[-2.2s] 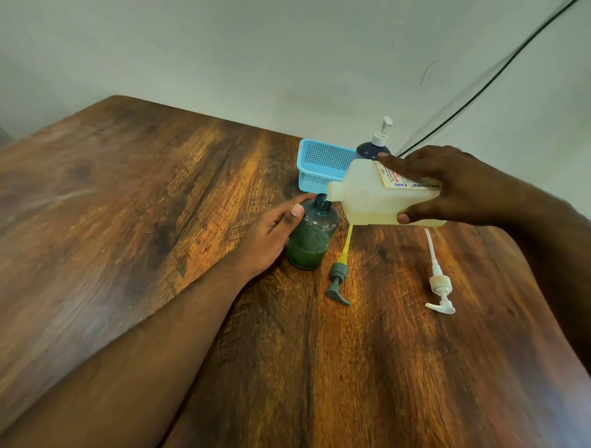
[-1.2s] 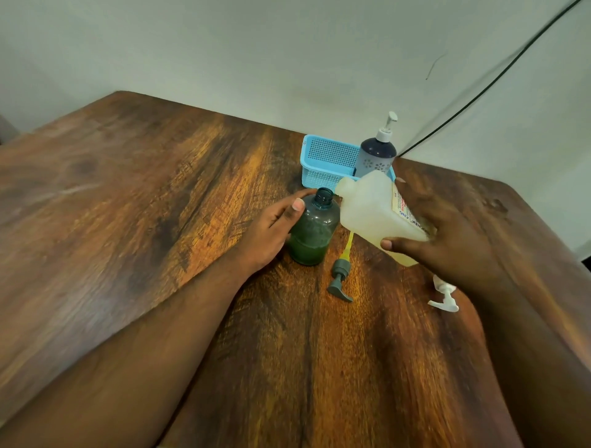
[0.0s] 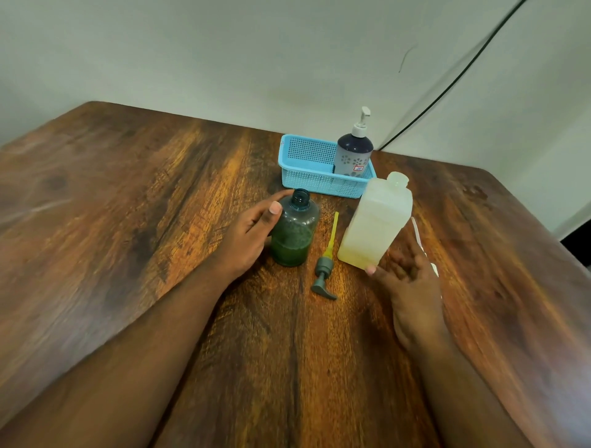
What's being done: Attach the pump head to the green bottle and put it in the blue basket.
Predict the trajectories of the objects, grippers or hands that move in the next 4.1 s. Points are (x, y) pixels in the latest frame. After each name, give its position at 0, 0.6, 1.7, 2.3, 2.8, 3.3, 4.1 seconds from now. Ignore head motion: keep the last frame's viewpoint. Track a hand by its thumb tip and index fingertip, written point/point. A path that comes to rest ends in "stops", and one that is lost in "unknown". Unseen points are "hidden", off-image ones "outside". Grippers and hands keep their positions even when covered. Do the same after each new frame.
green translucent bottle: (295, 231) (296, 233) (283, 225) stops
dark pump head with yellow tube: (324, 266) (322, 260) (373, 175) (305, 154) (290, 185) stops
left hand: (279, 203)/(295, 191) (298, 241)/(293, 198) (295, 230)/(279, 186) (293, 229)/(280, 186) (292, 227)/(279, 185) stops
right hand: (369, 269)/(406, 233) (331, 274)/(326, 251) (394, 167)/(374, 155) (303, 137)/(289, 138) (284, 173)/(262, 139) (295, 192)/(306, 145) (287, 200)/(289, 180)

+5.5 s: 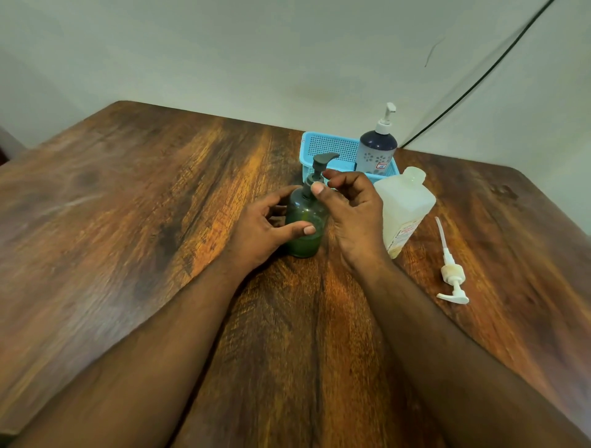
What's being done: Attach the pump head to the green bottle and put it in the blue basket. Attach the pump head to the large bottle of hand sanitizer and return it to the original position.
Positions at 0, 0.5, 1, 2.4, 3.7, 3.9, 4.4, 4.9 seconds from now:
green translucent bottle: (306, 223) (306, 222) (307, 223) (298, 215) (325, 148) (326, 149) (333, 147) (333, 147)
large white sanitizer bottle: (402, 211) (402, 211) (402, 211) (402, 211) (402, 211) (402, 211) (402, 211) (495, 225)
dark pump head with yellow tube: (317, 176) (317, 177) (317, 178) (303, 173) (333, 119) (332, 120) (340, 118) (340, 118)
left hand: (315, 228)/(301, 185) (314, 227)/(303, 186) (313, 238)/(308, 196) (314, 226)/(298, 187) (333, 157)/(323, 131) (333, 154)/(324, 130) (322, 178)/(305, 153) (427, 245)/(386, 194)
right hand: (316, 187)/(329, 181) (307, 189)/(311, 169) (311, 195)/(313, 169) (312, 190)/(324, 170) (335, 192)/(333, 185) (335, 192)/(333, 184) (329, 200)/(329, 191) (445, 308)/(435, 293)

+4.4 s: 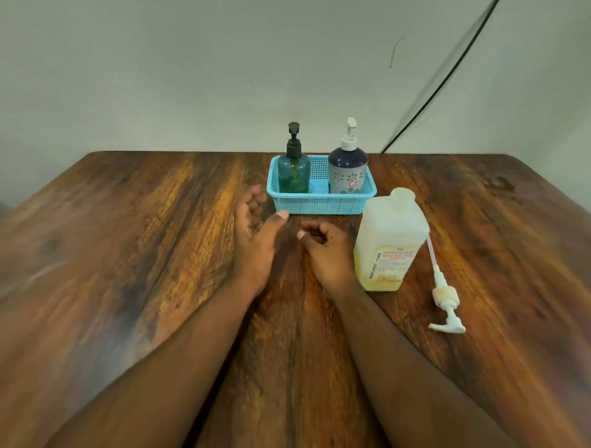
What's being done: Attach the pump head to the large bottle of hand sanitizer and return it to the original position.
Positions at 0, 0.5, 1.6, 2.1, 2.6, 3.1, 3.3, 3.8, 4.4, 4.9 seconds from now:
white pump head with tube: (445, 297) (445, 297) (589, 71) (445, 143) (403, 186) (406, 190) stops
left hand: (284, 213)/(264, 188) (403, 279)/(356, 220) (395, 276)/(368, 225) (395, 277)/(369, 224) (393, 279)/(368, 226) (391, 280)/(371, 229) (392, 278)/(372, 229) (393, 278)/(370, 229) (395, 278)/(374, 226) (396, 278)/(377, 229)
right hand: (299, 232)/(298, 222) (434, 351)/(418, 335) outside (457, 158)/(444, 127) (395, 200)/(396, 182) (403, 202)/(406, 186) (407, 203)/(399, 185) (404, 200)/(405, 176) (398, 211)/(408, 178) (386, 210)/(405, 182)

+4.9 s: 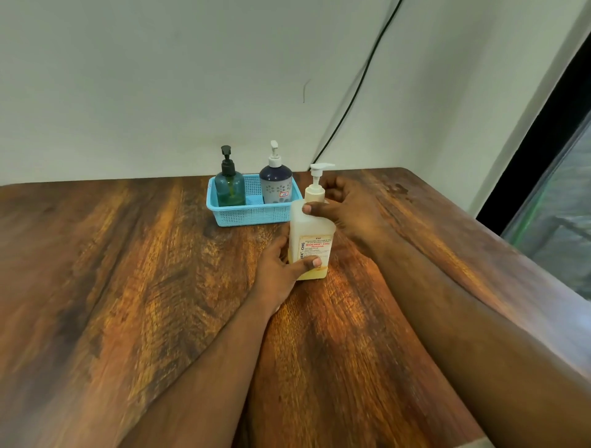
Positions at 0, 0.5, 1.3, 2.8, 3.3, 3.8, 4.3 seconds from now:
large white sanitizer bottle: (311, 240) (309, 239) (311, 238) (311, 239) (312, 238) (377, 215) (408, 168)
white pump head with tube: (315, 191) (314, 192) (314, 190) (315, 193) (315, 193) (395, 173) (420, 137)
left hand: (321, 262)/(303, 226) (321, 261)/(302, 224) (320, 259)/(304, 226) (320, 261)/(302, 226) (320, 258)/(302, 228) (350, 264)/(333, 227) (370, 211)/(365, 191)
right hand: (303, 206)/(313, 184) (303, 205)/(314, 188) (297, 206)/(300, 194) (308, 203)/(306, 193) (303, 221)/(317, 200) (364, 227)/(396, 207) (394, 175)/(423, 160)

